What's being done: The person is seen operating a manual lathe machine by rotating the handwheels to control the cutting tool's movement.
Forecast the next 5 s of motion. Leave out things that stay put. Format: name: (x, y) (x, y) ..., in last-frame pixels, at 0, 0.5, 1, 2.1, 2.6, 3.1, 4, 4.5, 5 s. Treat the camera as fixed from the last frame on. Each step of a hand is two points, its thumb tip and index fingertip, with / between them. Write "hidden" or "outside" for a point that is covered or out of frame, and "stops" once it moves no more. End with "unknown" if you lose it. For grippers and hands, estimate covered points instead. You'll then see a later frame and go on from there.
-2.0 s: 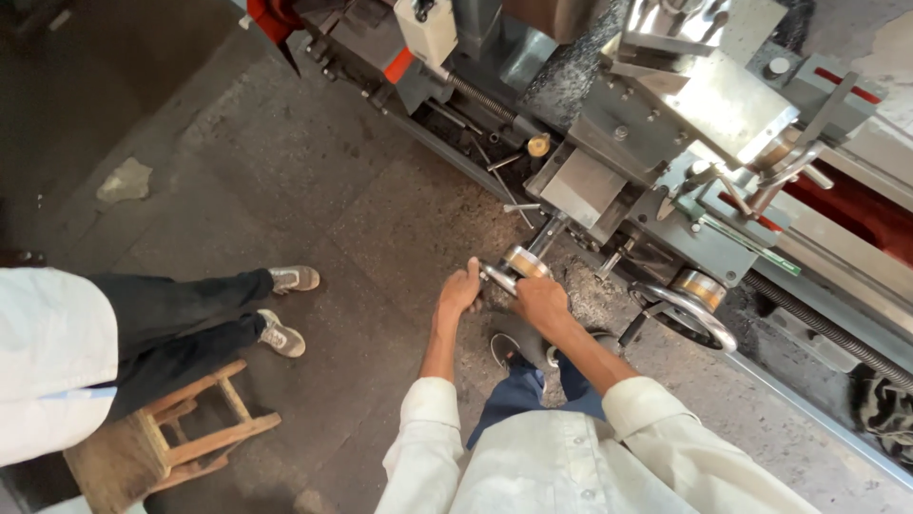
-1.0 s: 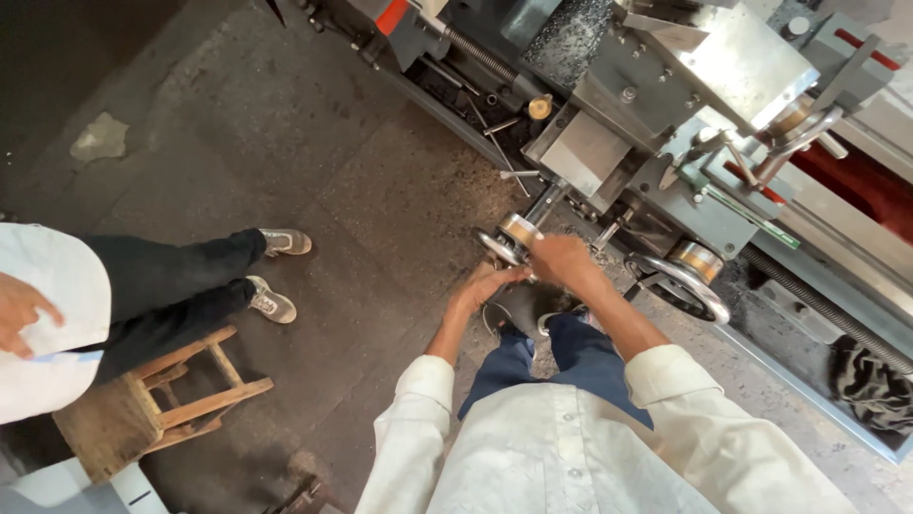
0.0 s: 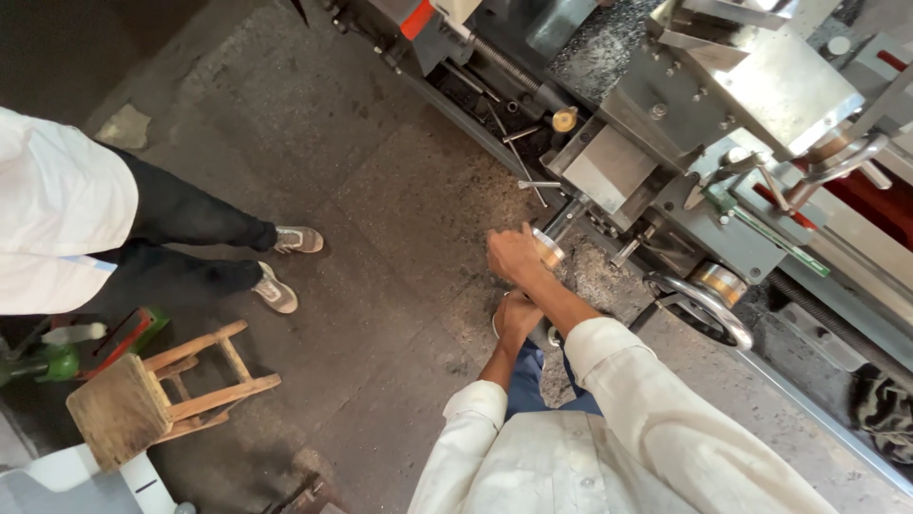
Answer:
left hand: (552, 296)/(536, 293) (481, 246)/(485, 248) (509, 237)/(512, 244) (467, 232)/(465, 239) (490, 235)/(507, 267) (519, 256)/(503, 272) (550, 292)/(521, 290) (556, 314)/(532, 291) (548, 305)/(532, 280)
right hand: (493, 253)/(498, 247) (496, 263)/(503, 235) (515, 278)/(516, 248) (542, 293)/(558, 277) (543, 297)/(551, 283) (561, 286)/(560, 276) (483, 230)/(488, 223) (483, 248)/(484, 233) (491, 250)/(489, 236)

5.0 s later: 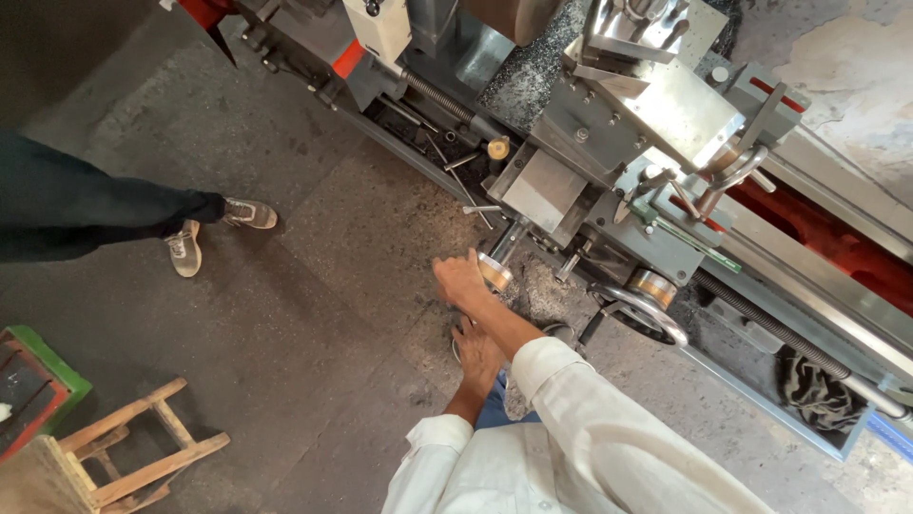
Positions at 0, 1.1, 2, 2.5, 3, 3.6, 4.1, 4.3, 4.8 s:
left hand: (506, 333)/(489, 310) (438, 263)/(444, 279) (443, 261)/(444, 285) (454, 262)/(461, 298) (459, 262)/(484, 288) (488, 291)/(481, 284) (498, 304)/(474, 291) (493, 307)/(477, 295) (486, 307)/(475, 298)
right hand: (446, 284)/(443, 270) (460, 296)/(459, 272) (474, 310)/(491, 309) (494, 315)/(506, 313) (501, 320)/(507, 308) (452, 239)/(457, 236) (427, 267)/(435, 261) (431, 267)/(436, 266) (453, 284)/(466, 275)

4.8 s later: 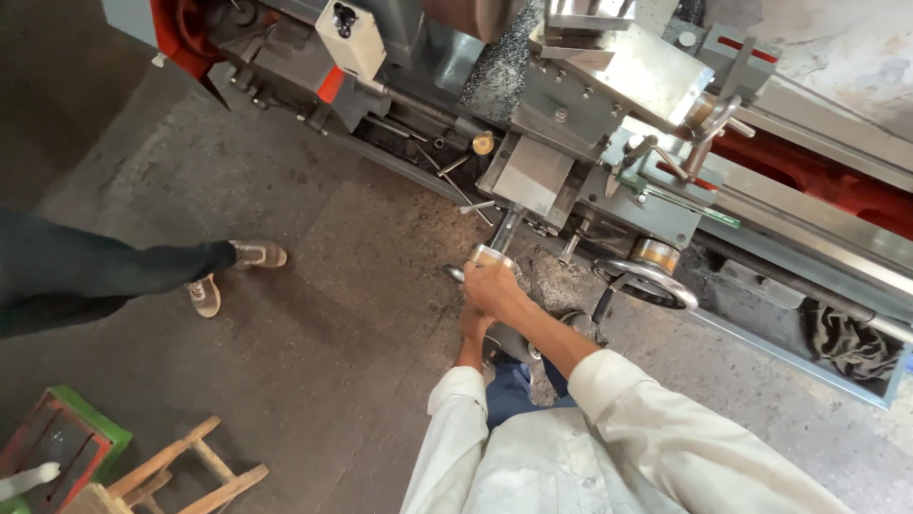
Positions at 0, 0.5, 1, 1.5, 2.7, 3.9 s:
left hand: (504, 305)/(492, 297) (443, 264)/(482, 288) (453, 262)/(466, 288) (476, 270)/(464, 287) (512, 309)/(489, 306) (524, 326)/(495, 296)
right hand: (466, 286)/(478, 275) (494, 300)/(509, 290) (514, 311)/(519, 295) (533, 259)/(530, 243) (435, 278)/(448, 272) (448, 283)/(450, 273)

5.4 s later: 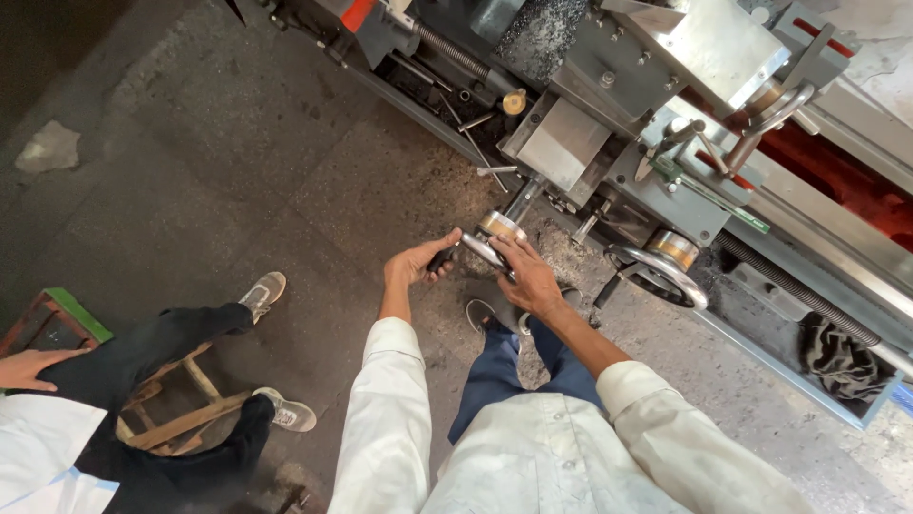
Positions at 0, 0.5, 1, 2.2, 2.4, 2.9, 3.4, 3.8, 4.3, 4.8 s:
left hand: (458, 233)/(450, 261) (472, 249)/(451, 268) (504, 268)/(464, 272) (513, 308)/(486, 288) (512, 308)/(489, 282) (495, 304)/(477, 270) (457, 266)/(451, 265) (440, 233)/(443, 259) (448, 214)/(460, 247) (467, 233)/(452, 255)
right hand: (500, 277)/(493, 239) (510, 285)/(503, 248) (471, 220)/(472, 217) (442, 232)/(444, 234) (444, 239)/(444, 242) (466, 247)/(474, 243) (475, 258)/(488, 249) (490, 262)/(505, 253) (508, 271)/(514, 263) (521, 267)/(517, 255)

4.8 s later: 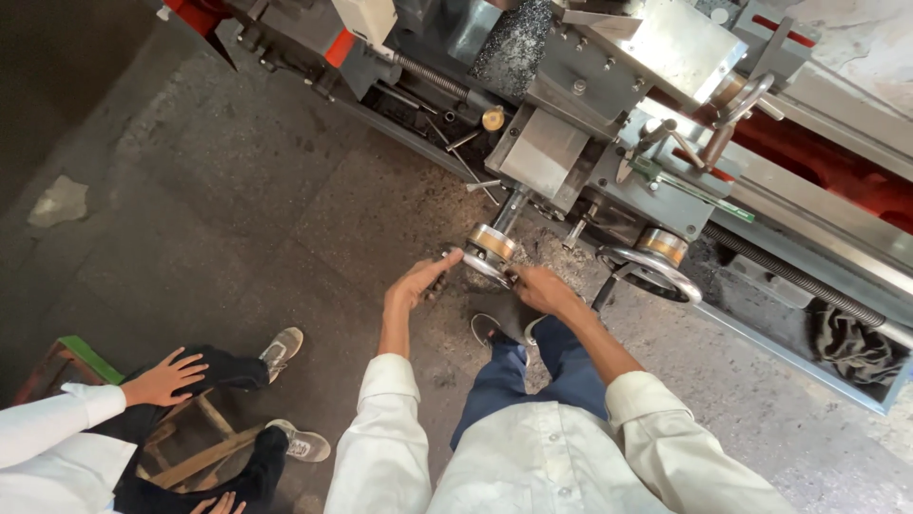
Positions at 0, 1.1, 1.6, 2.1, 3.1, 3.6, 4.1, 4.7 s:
left hand: (457, 254)/(447, 276) (502, 287)/(469, 296) (493, 300)/(478, 304) (288, 346)/(281, 330) (214, 379)/(227, 355) (460, 266)/(458, 265) (430, 247)/(438, 267) (445, 244)/(437, 270)
right hand: (515, 282)/(511, 271) (428, 207)/(430, 200) (440, 260)/(440, 252) (448, 243)/(448, 238) (457, 250)/(461, 243) (449, 253)/(445, 236) (453, 259)/(447, 237) (487, 285)/(487, 250)

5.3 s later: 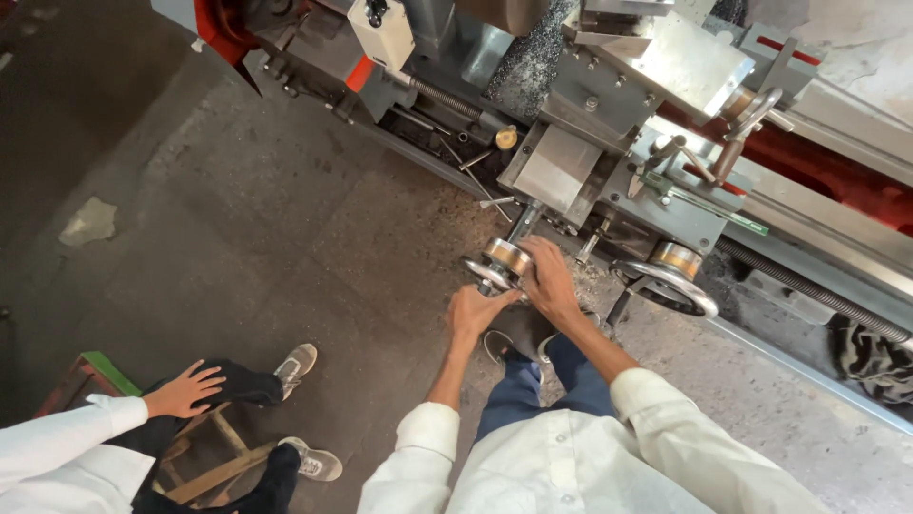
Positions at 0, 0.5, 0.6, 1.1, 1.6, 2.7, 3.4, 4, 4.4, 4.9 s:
small chrome cross-slide handwheel: (492, 277) (486, 283) (485, 281) (501, 298) (506, 298) (486, 295) (483, 277) (472, 279) (473, 289) (470, 287)
left hand: (519, 293)/(492, 298) (507, 312)/(499, 319) (508, 312)/(500, 319) (218, 422)/(231, 401) (223, 418)/(236, 395) (407, 326)/(406, 333) (469, 268)/(457, 284) (503, 299)/(478, 304) (505, 307)/(481, 315) (499, 311)/(489, 323)
right hand: (529, 266)/(521, 243) (460, 279)/(460, 262) (456, 275)/(458, 261) (470, 291)/(472, 282) (472, 287)/(473, 279) (472, 294)/(462, 269) (500, 302)/(496, 264) (461, 233)/(467, 240) (426, 254)/(446, 255) (438, 272)/(443, 275)

